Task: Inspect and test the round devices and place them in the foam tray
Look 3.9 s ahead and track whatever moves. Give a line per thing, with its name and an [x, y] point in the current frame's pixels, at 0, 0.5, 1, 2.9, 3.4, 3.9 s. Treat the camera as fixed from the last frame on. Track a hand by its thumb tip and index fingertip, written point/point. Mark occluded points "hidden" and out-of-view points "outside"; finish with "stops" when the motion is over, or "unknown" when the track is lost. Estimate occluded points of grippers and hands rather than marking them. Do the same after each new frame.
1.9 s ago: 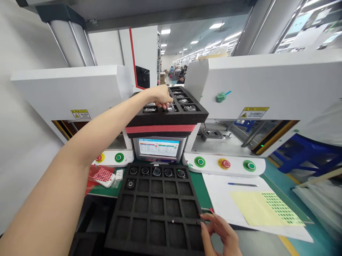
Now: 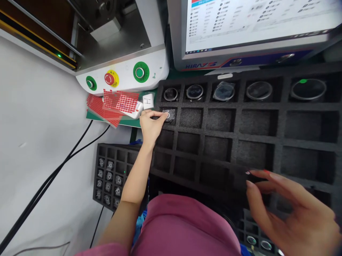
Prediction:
round black smartwatch: [169, 115] [169, 115] [170, 114] [169, 122] stops
left hand: [165, 114]/[164, 116] [160, 114]/[159, 112] [165, 116]/[163, 108] [108, 176]/[112, 173] [115, 168]/[116, 164] [109, 168]/[108, 168]
right hand: [253, 181]/[256, 173] [255, 185]/[255, 174] [275, 197]/[265, 185] unknown

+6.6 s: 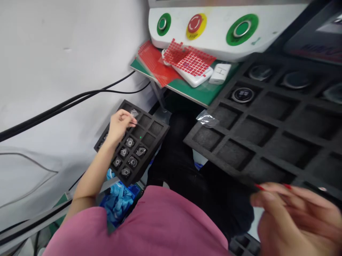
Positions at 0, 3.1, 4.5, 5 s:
clear protective film: [134, 114] [284, 222] hidden hidden
left hand: [132, 117]/[131, 118] [329, 243]/[287, 213] [213, 157]/[209, 155] [126, 126]/[129, 123]

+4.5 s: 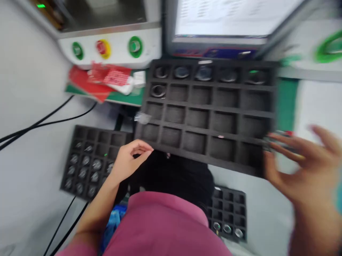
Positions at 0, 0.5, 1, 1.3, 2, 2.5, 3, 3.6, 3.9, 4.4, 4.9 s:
round black smartwatch: [89, 148] [90, 151] [86, 151] [118, 148] [149, 150] [143, 150] [146, 146] [148, 142] [147, 140] [127, 153] [132, 160]
left hand: [151, 151]/[151, 151] [88, 154]/[90, 149] [92, 150]/[86, 149] [124, 144]/[117, 143] [185, 158]/[194, 148] [180, 155]/[191, 149] [182, 156]/[190, 148] [178, 154]/[188, 146] [178, 151]/[189, 149] [175, 130]/[204, 171] [182, 134]/[206, 171]

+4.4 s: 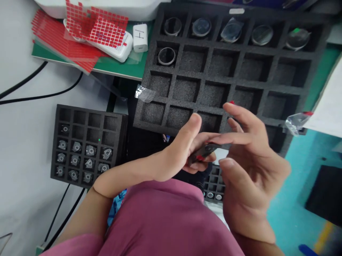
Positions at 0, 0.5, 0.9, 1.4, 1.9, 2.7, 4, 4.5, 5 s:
round black smartwatch: [203, 152] [209, 157] [220, 147] [227, 152] [229, 152] [228, 151] [209, 168] [222, 161] [207, 71]
left hand: [210, 103]/[239, 160] [220, 109]/[238, 159] [230, 159]/[232, 148] [233, 162]/[245, 155] [213, 160]/[248, 139] [223, 156]/[240, 144] [204, 174]/[220, 157] [211, 165]/[249, 154] [209, 74]/[202, 71]
right hand: [211, 157]/[213, 143] [205, 159]/[285, 127] [219, 154]/[335, 124] [223, 151]/[292, 123] [224, 150]/[273, 125] [226, 156]/[300, 123] unknown

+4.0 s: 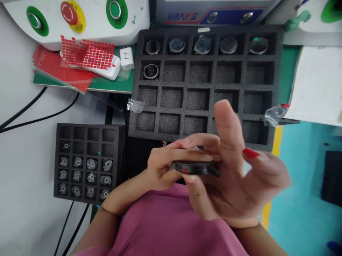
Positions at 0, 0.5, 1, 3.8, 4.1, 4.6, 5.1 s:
round black smartwatch: [193, 168] [198, 160] [185, 83] stops
round black smartwatch: [65, 146] [65, 146] [65, 146] [44, 164] [143, 145] [168, 143] [172, 142]
left hand: [190, 173]/[206, 157] [193, 164]/[219, 152] [189, 84]/[183, 83] [117, 141]/[118, 133] [157, 140]/[177, 125] [178, 155]/[188, 119] [181, 157]/[186, 118]
right hand: [179, 173]/[230, 166] [190, 165]/[238, 143] [277, 107]/[286, 108] [155, 156]/[180, 138] [164, 151]/[183, 140] [175, 153]/[196, 140] [176, 153]/[197, 139]

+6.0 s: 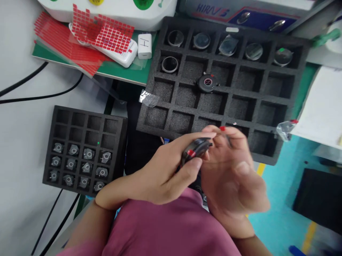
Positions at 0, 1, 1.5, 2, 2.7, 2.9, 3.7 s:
round black smartwatch: [196, 150] [226, 159] [224, 161] [220, 166] [216, 174] [226, 171] [215, 153]
left hand: [209, 166]/[224, 145] [213, 168]/[230, 148] [211, 166]/[219, 151] [214, 170]/[220, 160] [217, 179]/[224, 169] [214, 169]/[222, 158] [214, 157]/[213, 150]
right hand: [241, 162]/[229, 133] [213, 171]/[259, 157] [204, 162]/[256, 173] [200, 172]/[264, 201] [196, 174]/[254, 205] [207, 173]/[280, 203] [202, 165]/[311, 153]

